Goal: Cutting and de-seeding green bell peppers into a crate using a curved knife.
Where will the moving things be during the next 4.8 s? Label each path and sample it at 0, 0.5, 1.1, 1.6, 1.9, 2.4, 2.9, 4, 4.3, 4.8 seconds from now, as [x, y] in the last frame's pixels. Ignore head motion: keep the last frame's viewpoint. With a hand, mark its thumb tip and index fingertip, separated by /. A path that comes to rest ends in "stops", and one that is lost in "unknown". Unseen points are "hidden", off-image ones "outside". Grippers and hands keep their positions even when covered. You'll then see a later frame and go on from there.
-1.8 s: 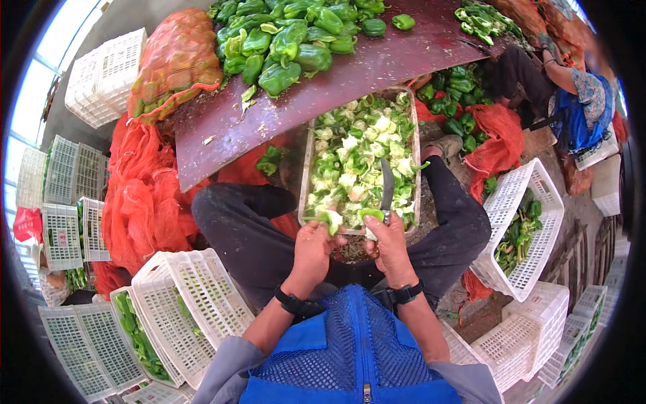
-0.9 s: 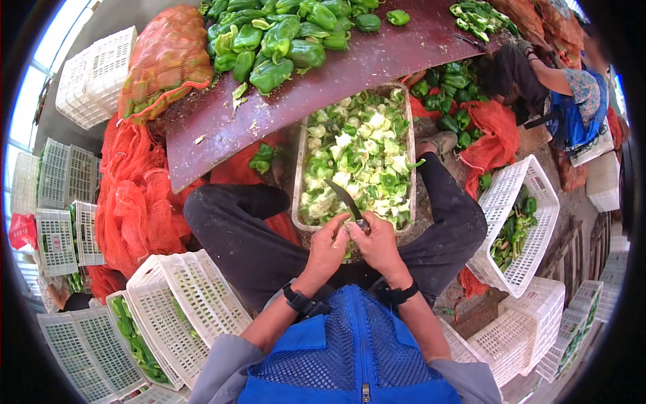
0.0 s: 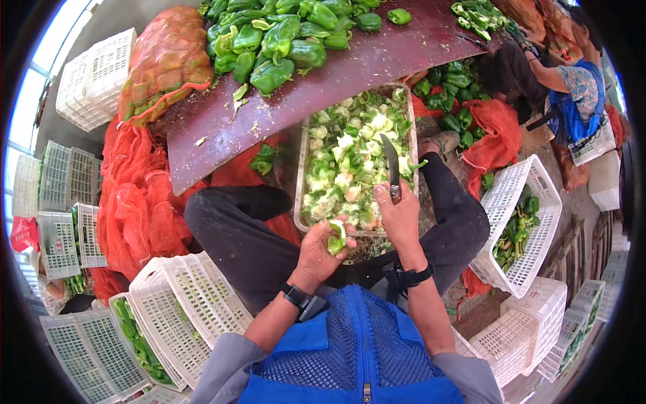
curved knife: [392, 166] [382, 167] [378, 174] [371, 182] [369, 180] [361, 129] [366, 156] [350, 195] [348, 201] [354, 185]
small green pepper piece: [336, 237] [186, 258] hidden hidden hidden hidden hidden hidden hidden hidden
green bell pepper: [272, 75] [272, 75] [272, 75] [275, 74] [265, 81] [325, 150] [334, 179] [353, 201] [328, 194] [319, 192]
left hand: [326, 221]/[343, 219] [193, 249]/[198, 240] [183, 188]/[176, 172] [272, 97]/[261, 70] [262, 96]/[253, 89] [315, 179]/[322, 162] [312, 199]/[322, 175] [338, 210]/[341, 191] [329, 198]/[327, 194] [318, 193]/[317, 188]
right hand: [376, 188]/[383, 187] [373, 191]/[377, 188] [373, 196]/[374, 193] [367, 203]/[368, 199] [366, 201]/[367, 198] [346, 170]/[344, 153] [350, 192]/[362, 173] [354, 225]/[359, 220] [352, 225]/[356, 224] [351, 208]/[352, 213]

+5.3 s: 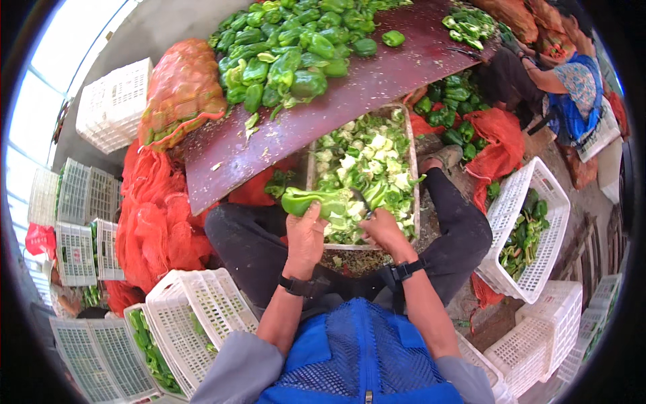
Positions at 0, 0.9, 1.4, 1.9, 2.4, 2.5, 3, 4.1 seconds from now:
curved knife: [361, 202] [354, 190] [373, 191] [371, 187] [368, 183] [364, 184] [348, 210] [387, 209]
green bell pepper: [317, 202] [320, 216] [311, 213] [276, 220] [354, 217] [350, 220] [338, 246] [351, 233]
left hand: [316, 203]/[317, 195] [317, 216]/[317, 208] [314, 221]/[316, 208] [268, 221]/[265, 213] [174, 310]/[155, 294] [178, 304]/[157, 287] [320, 225]/[335, 220] [336, 229]/[339, 219]
right hand: [364, 222]/[368, 223] [351, 213]/[353, 213] [369, 204]/[374, 199] [359, 225]/[372, 208] [368, 217]/[365, 208] [364, 220]/[360, 210] [354, 253]/[346, 235] [377, 236]/[372, 235]

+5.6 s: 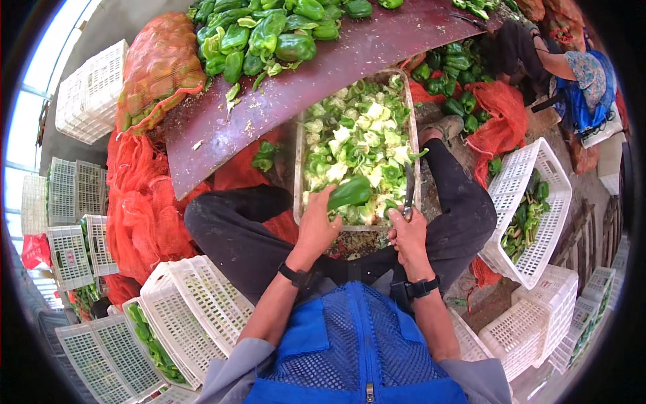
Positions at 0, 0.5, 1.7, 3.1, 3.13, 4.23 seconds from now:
curved knife: [410, 190] [409, 193] [397, 175] [405, 167] [406, 165] [363, 194]
green bell pepper: [349, 193] [351, 189] [371, 243] [370, 212] [371, 213] [347, 203]
left hand: [338, 211]/[331, 185] [332, 202]/[333, 188] [353, 280]/[364, 274] [356, 228]/[348, 203] [354, 226]/[343, 202] [335, 215]/[342, 204]
right hand: [391, 211]/[396, 210] [392, 214]/[396, 213] [381, 205]/[379, 200] [380, 202]/[379, 195] [386, 201]/[383, 195] [353, 223]/[357, 226]

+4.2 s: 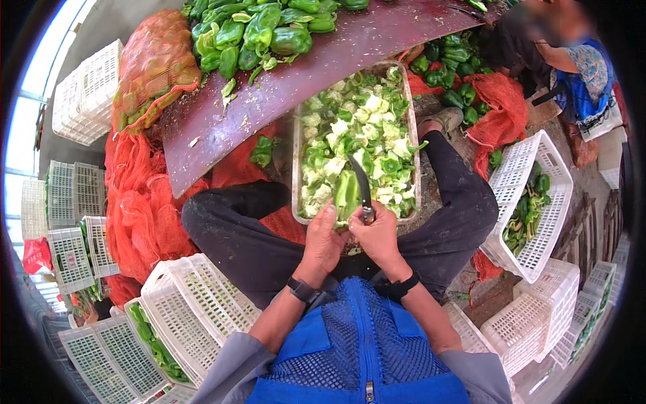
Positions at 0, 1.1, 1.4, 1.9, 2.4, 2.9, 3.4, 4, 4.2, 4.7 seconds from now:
curved knife: [362, 188] [359, 195] [363, 209] [397, 150] [371, 149] [350, 162] [333, 210] [345, 206] [344, 206] [380, 186]
green bell pepper: [346, 197] [344, 205] [350, 208] [335, 209] [244, 223] [334, 184] [320, 229] [335, 233] [336, 234] [342, 236]
left hand: [334, 209]/[341, 198] [342, 220]/[340, 196] [343, 226]/[347, 203] [321, 221]/[327, 202] [230, 237]/[226, 216] [166, 318]/[153, 307] [314, 243]/[319, 224] [330, 235]/[337, 218] [333, 236]/[338, 215] [337, 236]/[345, 216]
right hand: [352, 217]/[356, 220] [359, 211]/[365, 205] [356, 219]/[364, 214] [394, 176]/[402, 166] [372, 169]/[380, 170] [345, 195]/[349, 193] [332, 241]/[336, 235] [342, 236]/[347, 234] [342, 235]/[346, 233] [365, 224]/[365, 221]

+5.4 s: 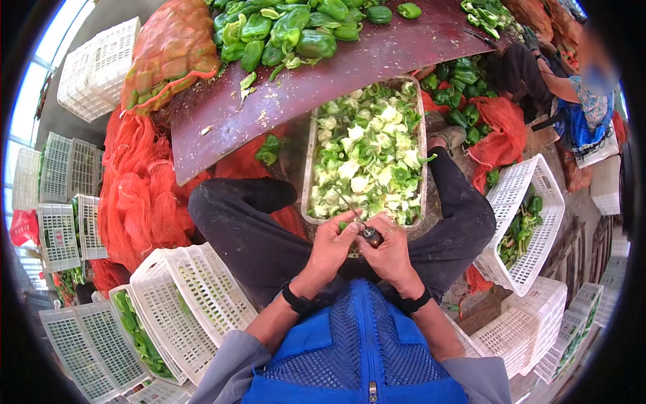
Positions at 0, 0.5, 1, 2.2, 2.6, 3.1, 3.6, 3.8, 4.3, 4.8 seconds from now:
curved knife: [358, 219] [369, 201] [365, 197] [290, 43] [323, 24] [354, 183] [398, 160] [395, 166] [392, 199] [384, 188]
long green bell pepper: [290, 28] [290, 28] [290, 28] [286, 27] [285, 51] [340, 164] [375, 178] [379, 183] [383, 185] [399, 199]
left hand: [356, 225]/[359, 213] [360, 226]/[363, 211] [356, 228]/[359, 228] [190, 241]/[186, 228] [290, 154]/[299, 150] [331, 164]/[343, 166] [375, 200]/[366, 171] [375, 205]/[365, 171] [376, 205]/[365, 174] [381, 220]/[384, 193]
right hand: [361, 236]/[364, 228] [365, 230]/[368, 226] [363, 229]/[366, 225] [287, 58]/[297, 53] [309, 56]/[313, 57] [364, 206]/[367, 205] [389, 194]/[389, 181] [388, 196]/[386, 183] [390, 219]/[395, 212] [389, 227]/[394, 227]

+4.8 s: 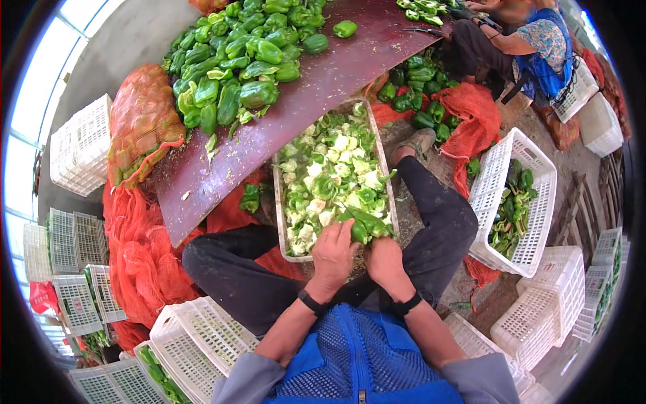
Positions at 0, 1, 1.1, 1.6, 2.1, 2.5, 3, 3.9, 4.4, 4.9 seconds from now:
curved knife: [351, 215] [338, 197] [341, 196] [337, 225] [373, 187] [355, 184] [348, 193] [334, 213] [360, 198] [350, 213]
long green bell pepper: [363, 224] [274, 218] [278, 221] [299, 233] [310, 239] [277, 242] [152, 340] [291, 243] [299, 249] [288, 252]
left hand: [354, 246]/[349, 221] [257, 234]/[257, 217] [263, 237]/[263, 220] [294, 239]/[301, 223] [310, 238]/[310, 228] [280, 242]/[279, 234] [156, 342]/[147, 337] [312, 245]/[316, 234] [316, 248]/[313, 234] [301, 247]/[310, 236]
right hand: [367, 249]/[373, 248] [350, 219]/[352, 215] [347, 217]/[351, 209] [332, 230]/[335, 224] [358, 215]/[359, 217] [345, 199]/[358, 186] [349, 197]/[360, 181] [334, 247]/[335, 235] [347, 227]/[348, 232] [339, 247]/[339, 248]

